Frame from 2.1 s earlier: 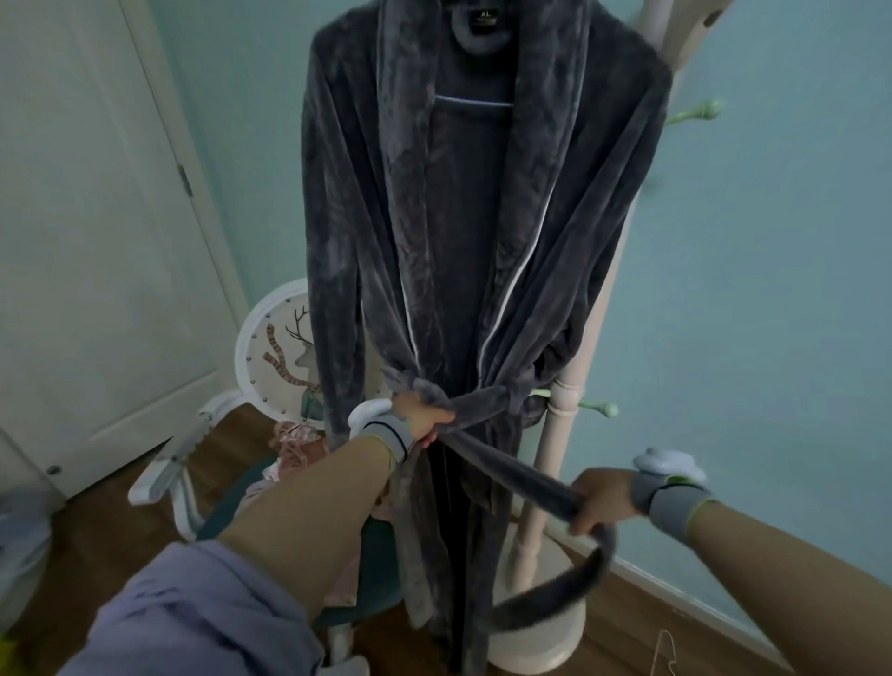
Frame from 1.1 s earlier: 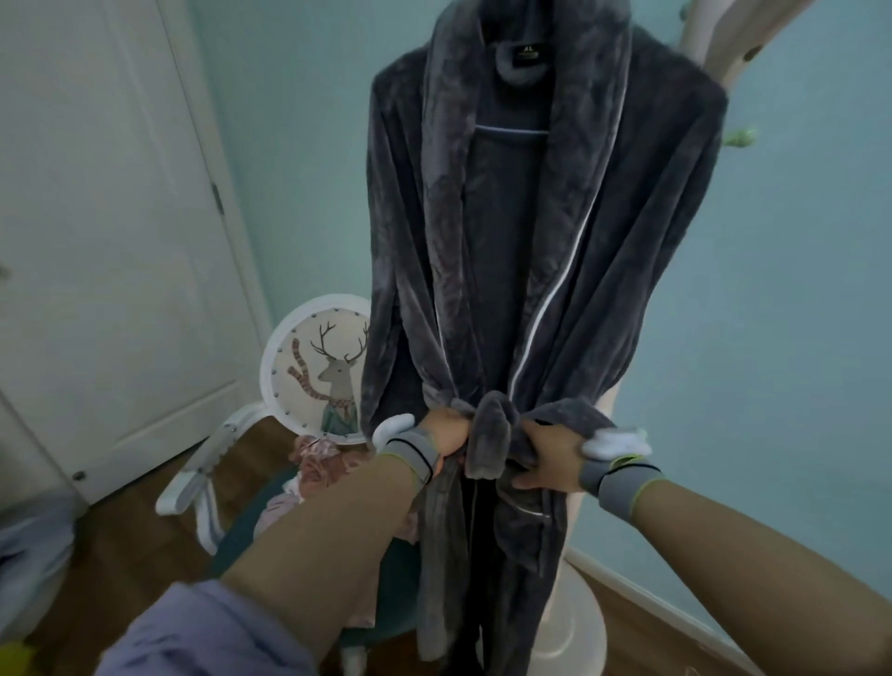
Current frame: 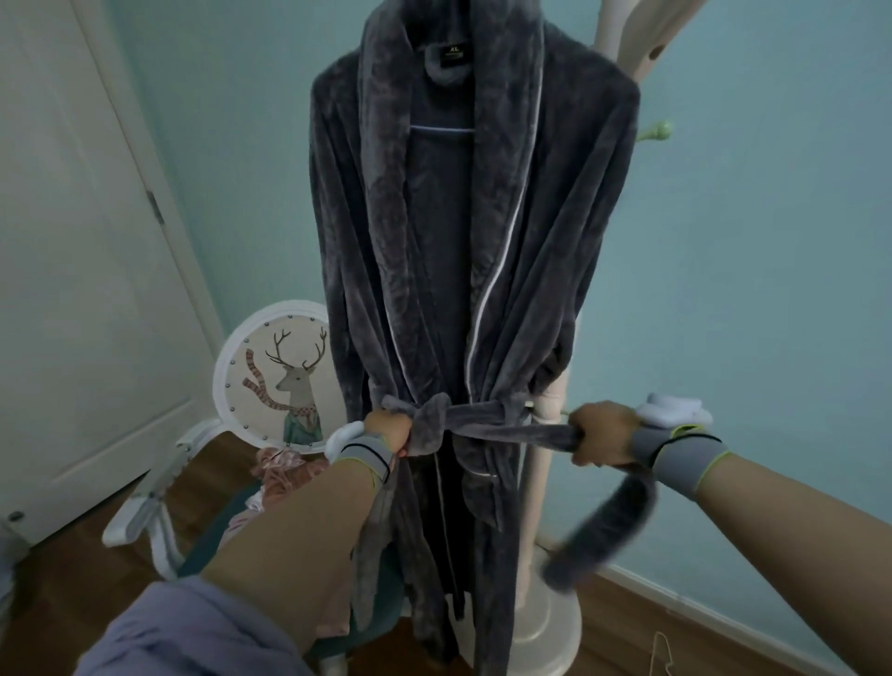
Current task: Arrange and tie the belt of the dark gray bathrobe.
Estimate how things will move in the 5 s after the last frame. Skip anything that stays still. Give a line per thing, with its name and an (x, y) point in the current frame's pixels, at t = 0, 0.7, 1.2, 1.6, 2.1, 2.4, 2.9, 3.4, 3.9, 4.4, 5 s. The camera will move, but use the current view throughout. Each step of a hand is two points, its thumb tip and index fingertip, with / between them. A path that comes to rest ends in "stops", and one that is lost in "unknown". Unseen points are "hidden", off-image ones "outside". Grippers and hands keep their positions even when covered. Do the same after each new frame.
dark gray bathrobe belt: (439, 418) (475, 428) (484, 417) (466, 407) (473, 397) (468, 397) (482, 368) (484, 367) (480, 374) (490, 376) (477, 372)
left hand: (401, 428)/(412, 441) (459, 439)/(453, 444) (461, 411)/(442, 430) (422, 429)/(416, 438) (416, 412)/(431, 435) (403, 409)/(407, 436) (458, 328)/(463, 312) (473, 301)/(417, 268) (443, 317)/(402, 264) (499, 356)/(498, 344) (459, 356)/(466, 345)
right hand: (576, 449)/(579, 455) (490, 428)/(485, 417) (548, 391)/(556, 401) (568, 437)/(566, 438) (541, 387)/(534, 394) (544, 386)/(544, 401) (530, 294)/(512, 299) (530, 281)/(509, 265) (545, 284)/(542, 253) (486, 292)/(476, 270) (466, 332)/(477, 351)

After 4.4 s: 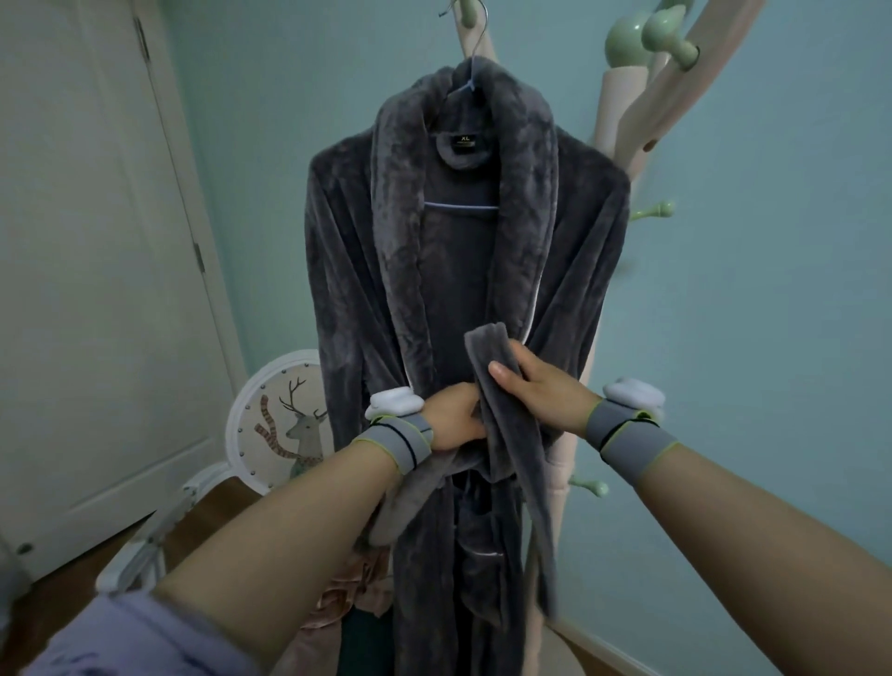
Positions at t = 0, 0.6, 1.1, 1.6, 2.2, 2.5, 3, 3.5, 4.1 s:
dark gray bathrobe belt: (488, 446) (477, 440) (483, 440) (473, 433) (473, 431) (479, 431) (476, 435) (468, 446) (451, 466)
left hand: (499, 425)/(499, 412) (460, 422)/(468, 409) (473, 415)/(479, 409) (448, 436)/(467, 436) (455, 429)/(448, 432) (455, 407)/(473, 429) (473, 430)/(481, 443) (418, 449)/(425, 459) (414, 491)/(408, 494)
right hand: (485, 362)/(478, 338) (465, 400)/(478, 417) (472, 411)/(493, 413) (473, 426)/(475, 410) (480, 425)/(482, 425) (485, 420)/(486, 416) (477, 432)/(484, 428) (501, 419)/(518, 455) (479, 452)/(505, 454)

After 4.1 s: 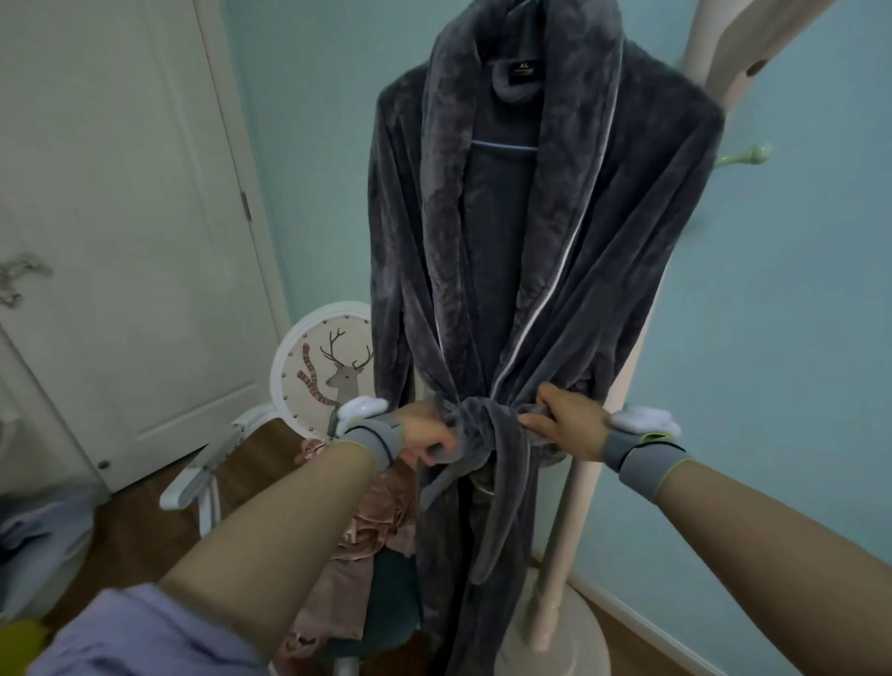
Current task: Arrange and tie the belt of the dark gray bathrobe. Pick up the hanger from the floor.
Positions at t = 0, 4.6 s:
left hand: (449, 446)/(443, 448) (468, 673)/outside
right hand: (518, 414)/(545, 417) outside

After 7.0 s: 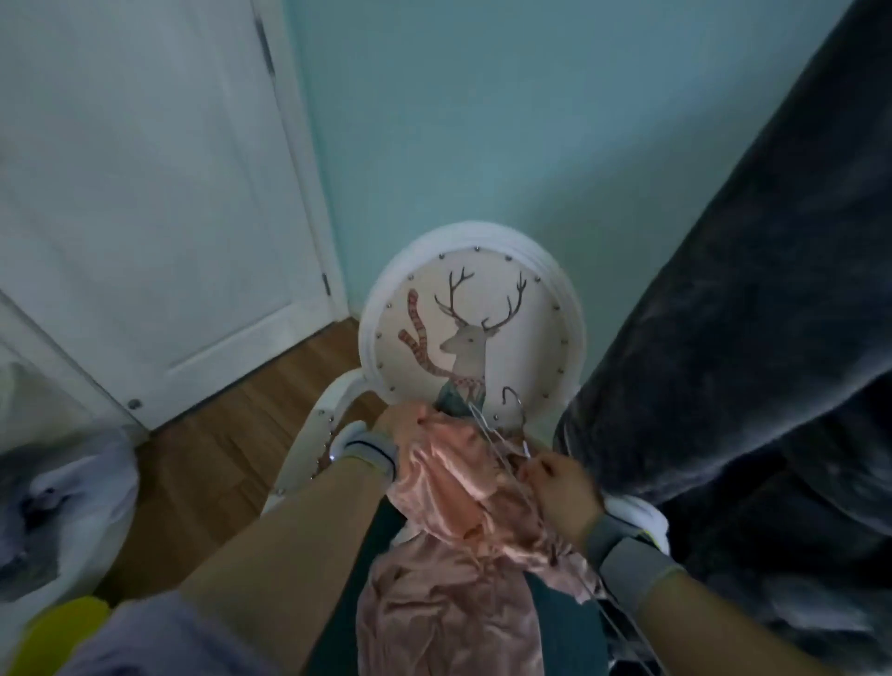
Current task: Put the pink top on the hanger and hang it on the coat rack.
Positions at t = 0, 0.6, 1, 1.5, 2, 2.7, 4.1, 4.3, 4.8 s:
pale lilac wire hanger: (523, 460) (588, 432) (651, 299) (665, 363) (680, 344) (848, 190) (681, 351) (690, 391) (673, 399)
pink velvet top: (460, 530) (444, 440) (491, 503) (486, 466) (481, 411) (499, 464) (473, 477) (444, 468) (418, 488)
left hand: (430, 413)/(444, 423) (377, 91)/(385, 60) (550, 362)/(557, 325) (558, 194)/(574, 231) outside (460, 70)/(451, 178) (520, 266)/(518, 268) (477, 253)/(457, 261) (475, 276)/(429, 291)
right hand: (529, 468)/(519, 490) (521, 322)/(523, 365) (601, 192)/(612, 254) (591, 184)/(639, 244) (629, 201)/(650, 213) outside/(890, 68) (595, 260)/(665, 304) (672, 248)/(701, 328) (726, 258)/(715, 298)

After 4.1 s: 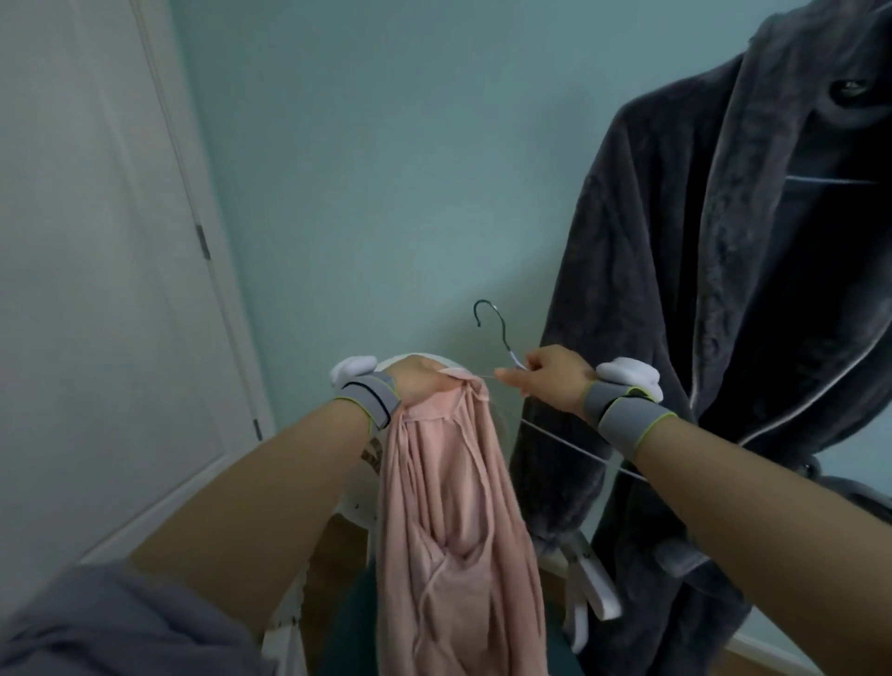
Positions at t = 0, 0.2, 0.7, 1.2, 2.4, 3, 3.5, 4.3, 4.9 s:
pale lilac wire hanger: (544, 407) (553, 426) (551, 435) (481, 481) (473, 434) (427, 470) (397, 466) (415, 382) (469, 377)
pink velvet top: (453, 530) (429, 534) (414, 555) (416, 582) (404, 541) (402, 561) (400, 546) (423, 509) (441, 518)
left hand: (455, 380)/(452, 381) (426, 376)/(410, 383) (428, 390)/(395, 406) (467, 403)/(454, 434) (382, 468)/(390, 465) (361, 415)/(375, 415) (330, 377)/(349, 374) (312, 357)/(335, 346) (378, 346)/(399, 337)
right hand: (493, 370)/(529, 386) (526, 359)/(547, 394) (550, 360)/(554, 378) (462, 411)/(458, 434) (461, 383)/(473, 384) (447, 430)/(428, 428) (469, 430)/(465, 429) (542, 357)/(553, 373) (532, 369)/(519, 374)

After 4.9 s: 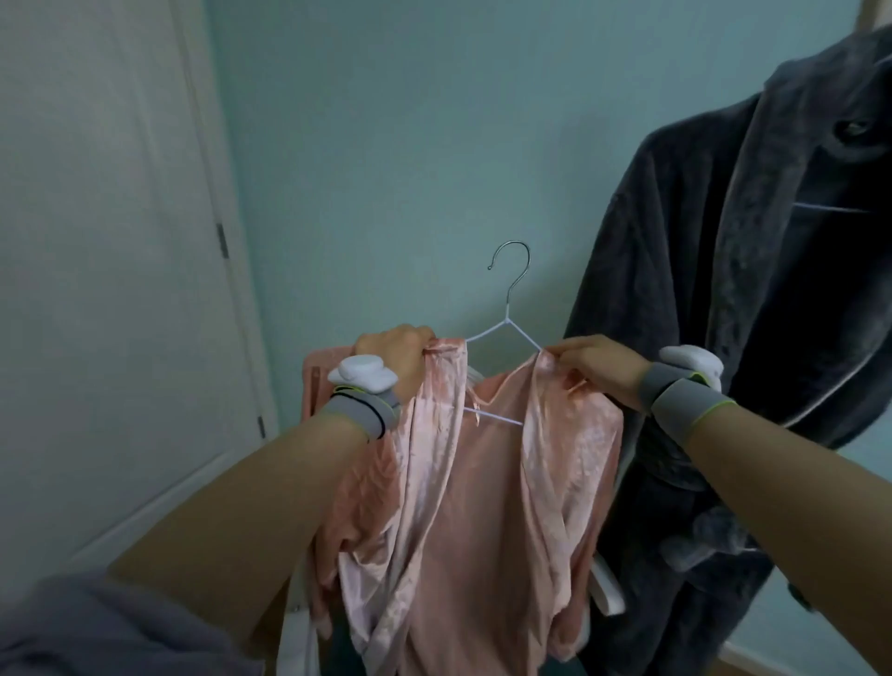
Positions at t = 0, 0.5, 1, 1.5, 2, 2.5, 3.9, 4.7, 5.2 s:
pale lilac wire hanger: (495, 374) (845, 275) outside outside outside outside outside outside outside
pink velvet top: (467, 502) (746, 439) outside outside outside outside outside outside outside
left hand: (413, 341)/(430, 334) (728, 223)/(726, 228) outside outside outside outside/(891, 295) outside outside outside
right hand: (554, 368)/(541, 372) outside outside outside outside outside outside outside outside

